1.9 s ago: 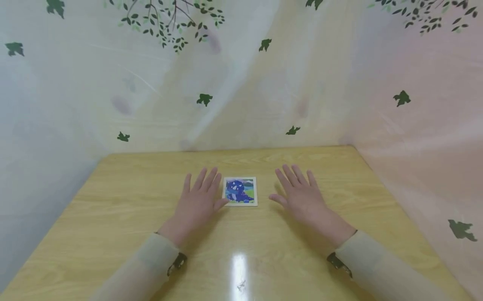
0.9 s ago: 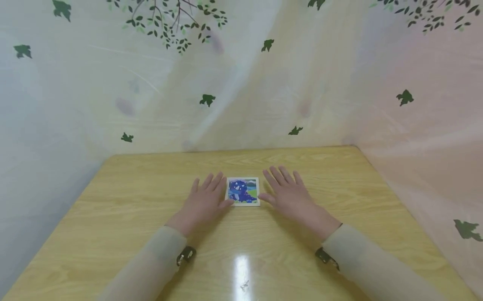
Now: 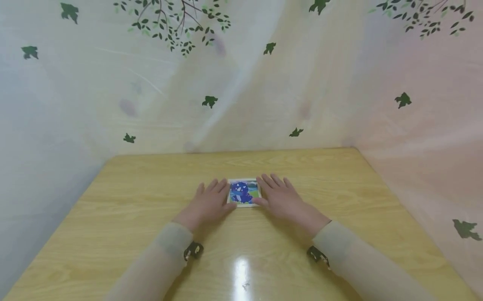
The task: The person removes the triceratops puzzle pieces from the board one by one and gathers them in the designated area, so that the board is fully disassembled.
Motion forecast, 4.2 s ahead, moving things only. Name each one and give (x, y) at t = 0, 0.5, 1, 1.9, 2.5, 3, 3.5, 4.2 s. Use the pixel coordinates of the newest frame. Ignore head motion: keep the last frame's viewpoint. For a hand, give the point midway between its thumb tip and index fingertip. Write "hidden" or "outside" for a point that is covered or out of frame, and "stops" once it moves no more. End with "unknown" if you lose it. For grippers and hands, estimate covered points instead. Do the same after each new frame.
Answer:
dark blue corner puzzle piece: (235, 185) (235, 185) (235, 185) (236, 192) (236, 192) (235, 191) (235, 191) (259, 179)
left hand: (234, 193) (235, 200) stops

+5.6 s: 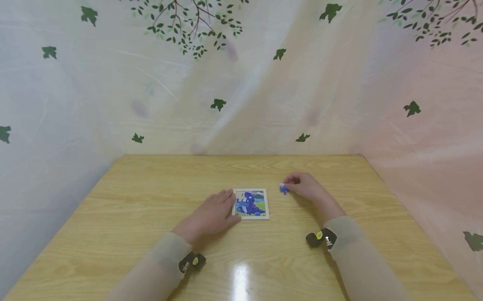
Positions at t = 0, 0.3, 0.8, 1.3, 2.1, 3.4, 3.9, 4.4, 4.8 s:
right hand: (284, 185) (285, 185) (285, 185) (279, 176) (248, 186) (246, 195) stops

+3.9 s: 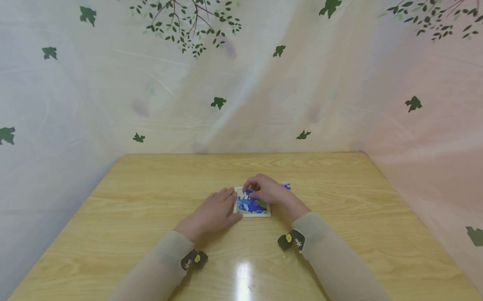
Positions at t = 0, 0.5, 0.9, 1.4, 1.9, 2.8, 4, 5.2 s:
blue and white edge puzzle piece: (250, 193) (251, 191) (250, 190) (259, 175) (277, 169) (298, 179) (298, 185) (299, 185)
right hand: (247, 193) (247, 193) (247, 189) (257, 176) (276, 168) (299, 177) (297, 183) (290, 171)

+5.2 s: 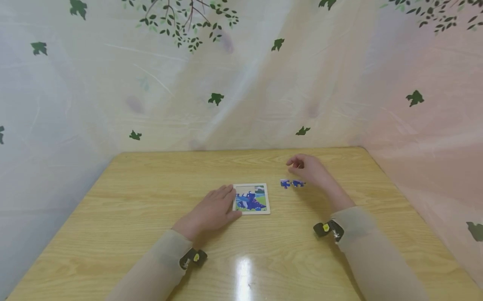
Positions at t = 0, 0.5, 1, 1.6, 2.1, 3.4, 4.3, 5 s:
green and pale blue corner puzzle piece: (260, 190) (260, 190) (260, 191) (259, 190) (259, 189) (291, 171) (312, 179) (313, 183)
right hand: (289, 168) (263, 176) (257, 190) (258, 193) (257, 193) (289, 171) (310, 175) (312, 179)

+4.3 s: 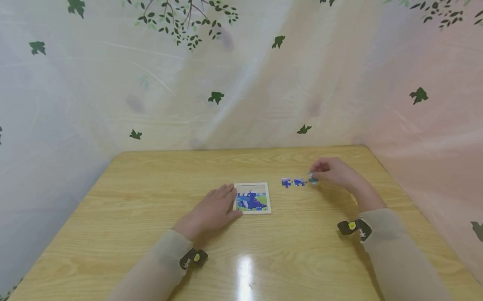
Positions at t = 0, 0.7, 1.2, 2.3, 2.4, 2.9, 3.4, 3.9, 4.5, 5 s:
right hand: (311, 174) (313, 178) (313, 178) (314, 169) (312, 167) (281, 163) (249, 179) (244, 193) (244, 197) (244, 197)

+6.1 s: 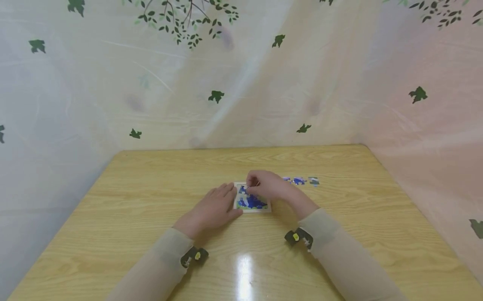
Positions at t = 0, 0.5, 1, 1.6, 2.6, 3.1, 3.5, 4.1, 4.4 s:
light blue edge puzzle piece: (243, 191) (263, 173) (284, 180) (287, 189) (288, 192) (289, 193) (289, 192) hidden hidden
right hand: (248, 189) (267, 173) (286, 177) (290, 187) (291, 189) (290, 189) (284, 178) (257, 183) (252, 191)

